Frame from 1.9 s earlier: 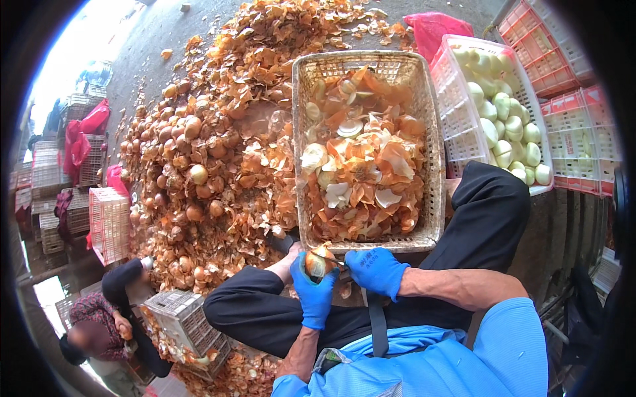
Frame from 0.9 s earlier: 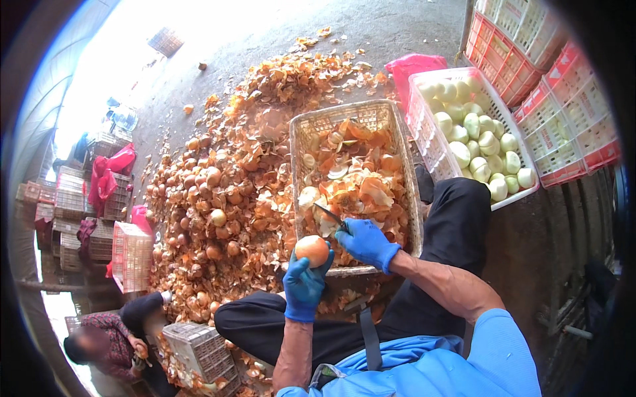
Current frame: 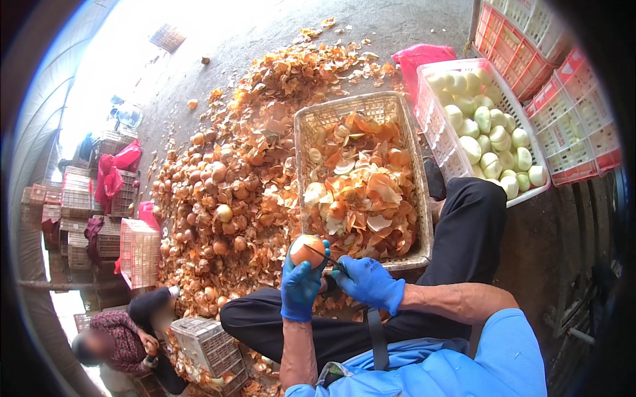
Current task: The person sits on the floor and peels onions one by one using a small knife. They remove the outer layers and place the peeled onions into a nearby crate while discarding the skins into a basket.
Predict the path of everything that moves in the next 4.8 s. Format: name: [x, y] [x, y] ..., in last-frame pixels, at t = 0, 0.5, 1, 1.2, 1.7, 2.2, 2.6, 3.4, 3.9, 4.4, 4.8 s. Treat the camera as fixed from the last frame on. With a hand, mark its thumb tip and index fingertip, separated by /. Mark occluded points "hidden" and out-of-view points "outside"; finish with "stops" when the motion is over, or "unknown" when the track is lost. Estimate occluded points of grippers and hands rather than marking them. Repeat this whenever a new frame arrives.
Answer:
onion with orange-brown skin, white inside: [307, 252] [305, 250] [318, 245] [313, 250] [316, 250] [310, 252] [313, 256] [313, 267] [315, 268] [318, 269] [307, 256]
small curved knife: [329, 260] [327, 259] [329, 251] [327, 255] [328, 256] [318, 244] [317, 250] [334, 224] [340, 213] [339, 203] [350, 199]
left hand: [307, 264]/[305, 237] [308, 261]/[302, 238] [305, 249]/[328, 238] [303, 253]/[321, 241] [300, 248]/[318, 240] [293, 253]/[312, 241] [305, 257]/[318, 245] [307, 278]/[309, 250] [300, 278]/[318, 250] [302, 274]/[321, 252] [286, 259]/[309, 245]
right hand: [335, 274]/[342, 270] [333, 274]/[337, 267] [329, 266]/[336, 261] [329, 268]/[336, 263] [330, 268]/[336, 265] [323, 253]/[322, 243] [326, 257]/[329, 249] [336, 237]/[342, 235] [345, 228]/[350, 228] [347, 215]/[351, 210] [349, 205]/[356, 204]

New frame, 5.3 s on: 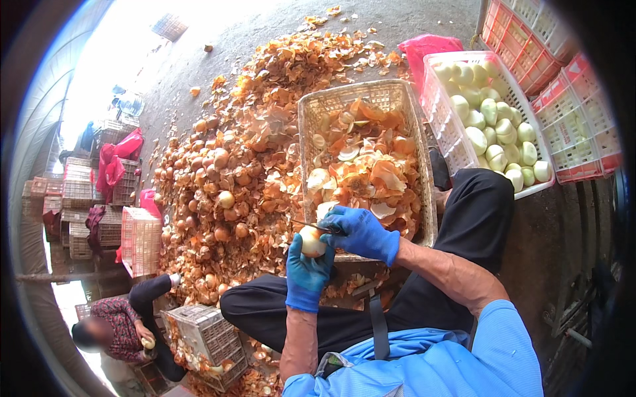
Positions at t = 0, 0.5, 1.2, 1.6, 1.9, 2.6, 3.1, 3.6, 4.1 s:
onion with orange-brown skin, white inside: [312, 241] [317, 243] [318, 247] [320, 246] [315, 246] [319, 250] [316, 247] [313, 252] [304, 262]
small curved knife: [322, 228] [321, 238] [325, 237] [330, 234] [323, 229] [331, 215] [324, 231] [332, 218] [337, 219]
left hand: [291, 237]/[311, 229] [301, 240]/[317, 231] [307, 239]/[319, 233] [313, 240]/[321, 233] [308, 241]/[315, 234] [318, 250]/[313, 238] [322, 248]/[310, 236] [307, 262]/[311, 236] [325, 268]/[302, 240]
right hand: [329, 240]/[320, 226] [330, 244]/[329, 235] [332, 246]/[330, 239] [333, 240]/[335, 234] [331, 243]/[331, 237] [336, 236]/[340, 231] [331, 245]/[331, 236] [332, 242]/[334, 248] [336, 239]/[340, 248]

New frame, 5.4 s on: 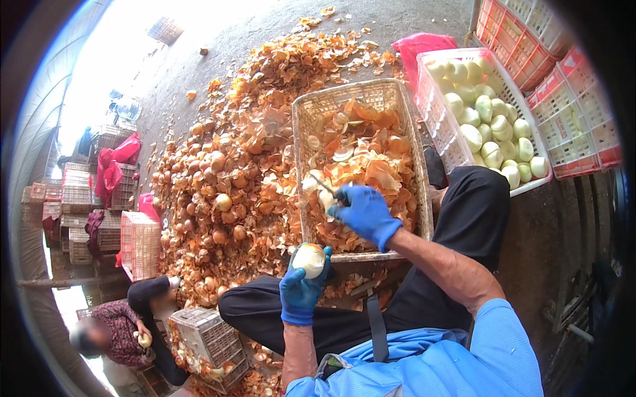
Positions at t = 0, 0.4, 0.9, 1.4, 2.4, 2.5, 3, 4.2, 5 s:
onion with orange-brown skin, white inside: [309, 261] [311, 256] [312, 245] [304, 251] [311, 255] [310, 254] [308, 263] [306, 256] [308, 257]
small curved knife: [333, 193] [353, 156] [330, 211] [321, 214] [317, 240] [325, 243] [321, 232] [327, 220] [353, 151]
left hand: [303, 270]/[308, 244] [322, 270]/[302, 240] [319, 263]/[291, 223] [288, 257]/[304, 236] [311, 262]/[309, 240] [310, 262]/[308, 239] [303, 268]/[307, 244] [308, 260]/[301, 238] [304, 271]/[308, 240]
right hand: [328, 209]/[335, 200] [335, 165]/[342, 168] [318, 224]/[315, 236] [315, 242]/[309, 235] [324, 249]/[329, 243] [323, 248]/[330, 243] [328, 252]/[332, 249] [321, 245]/[319, 241] [346, 158]/[346, 142]

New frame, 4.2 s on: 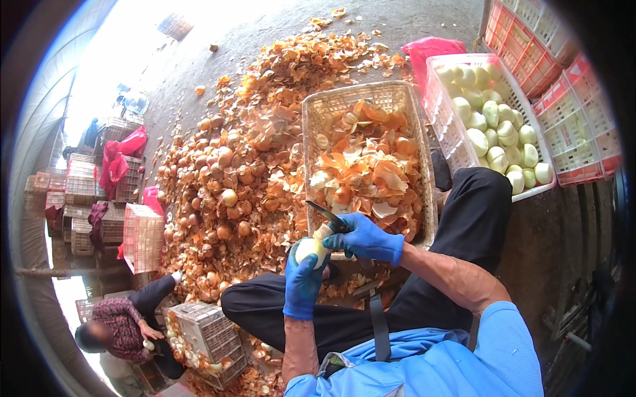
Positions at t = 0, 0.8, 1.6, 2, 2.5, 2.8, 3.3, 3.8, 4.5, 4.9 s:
onion with orange-brown skin, white inside: [311, 254] [313, 255] [321, 245] [322, 245] [328, 247] [322, 243] [329, 237] [323, 203] [488, 141] [513, 151]
small curved knife: [333, 218] [360, 151] [364, 185] [342, 253] [347, 254] [339, 246] [357, 218] hidden hidden hidden
left hand: [313, 257]/[306, 236] [308, 269]/[313, 238] [317, 257]/[319, 231] [324, 256]/[320, 232] [330, 259]/[325, 237] [328, 251]/[317, 231] [348, 252]/[317, 220] [334, 223]/[312, 178] [496, 156]/[492, 132] [511, 156]/[515, 137]
right hand: [326, 243]/[324, 239] [354, 157]/[354, 143] [355, 205]/[358, 211] [359, 257]/[358, 242] [365, 256]/[366, 250] [353, 246]/[354, 242] [362, 222]/[364, 220] [340, 232]/[341, 231] [282, 257]/[280, 250] [292, 263]/[288, 254]

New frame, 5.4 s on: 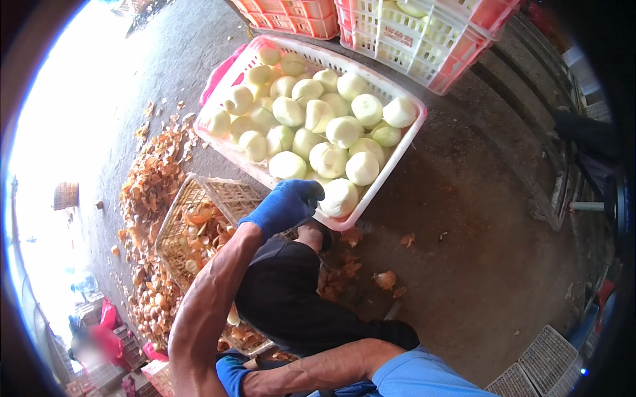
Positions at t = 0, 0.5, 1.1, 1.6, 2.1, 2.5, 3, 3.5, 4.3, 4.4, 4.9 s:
small curved knife: hidden hidden [259, 363] [242, 346] [237, 342] [234, 339] [217, 339] [218, 322] [220, 326] [225, 326] [255, 354]
pale yellow onion: [187, 330] [187, 330] [187, 330] [187, 330] [187, 328] [219, 325] [192, 361] [206, 359] [214, 376] [214, 377] [230, 373]
left hand: [308, 209]/[317, 196] [209, 288]/[202, 270] [212, 368]/[212, 372] [232, 356]/[232, 357] [203, 322]/[193, 321] [238, 319]/[226, 320] [197, 358]/[204, 341] [210, 351]/[221, 332] [233, 369]/[224, 346] [242, 367]/[228, 344] [262, 361]/[239, 350]
right hand: [223, 393]/[219, 385] [248, 391]/[252, 387] [269, 361]/[272, 356] [245, 354]/[250, 350] [236, 354]/[244, 349] [234, 353]/[241, 346] [225, 353]/[235, 351] [220, 341]/[222, 332] [221, 345]/[229, 342] [225, 344]/[235, 340] [260, 354]/[263, 346]

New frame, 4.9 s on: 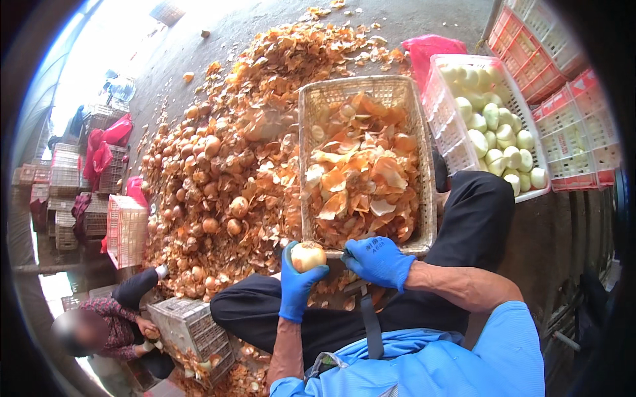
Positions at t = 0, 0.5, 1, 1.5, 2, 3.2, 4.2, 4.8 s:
small curved knife: [336, 254] [338, 263] [337, 259] [337, 255] [334, 241] [324, 221] [336, 206] [335, 203]
pale yellow onion: [308, 257] [317, 264] [319, 261] [317, 260] [309, 258] [314, 251] [316, 253] [318, 248]
left hand: [325, 268]/[301, 242] [337, 273]/[310, 252] [339, 274]/[310, 251] [337, 272]/[315, 247] [325, 274]/[307, 242] [294, 245]/[315, 234] [319, 267]/[303, 228] [331, 267]/[306, 233]
right hand: [346, 256]/[353, 251] [352, 270]/[357, 266] [348, 271]/[354, 269] [347, 264]/[354, 260] [348, 248]/[352, 245] [328, 247]/[326, 246] [327, 230]/[323, 224] [328, 229]/[327, 233]

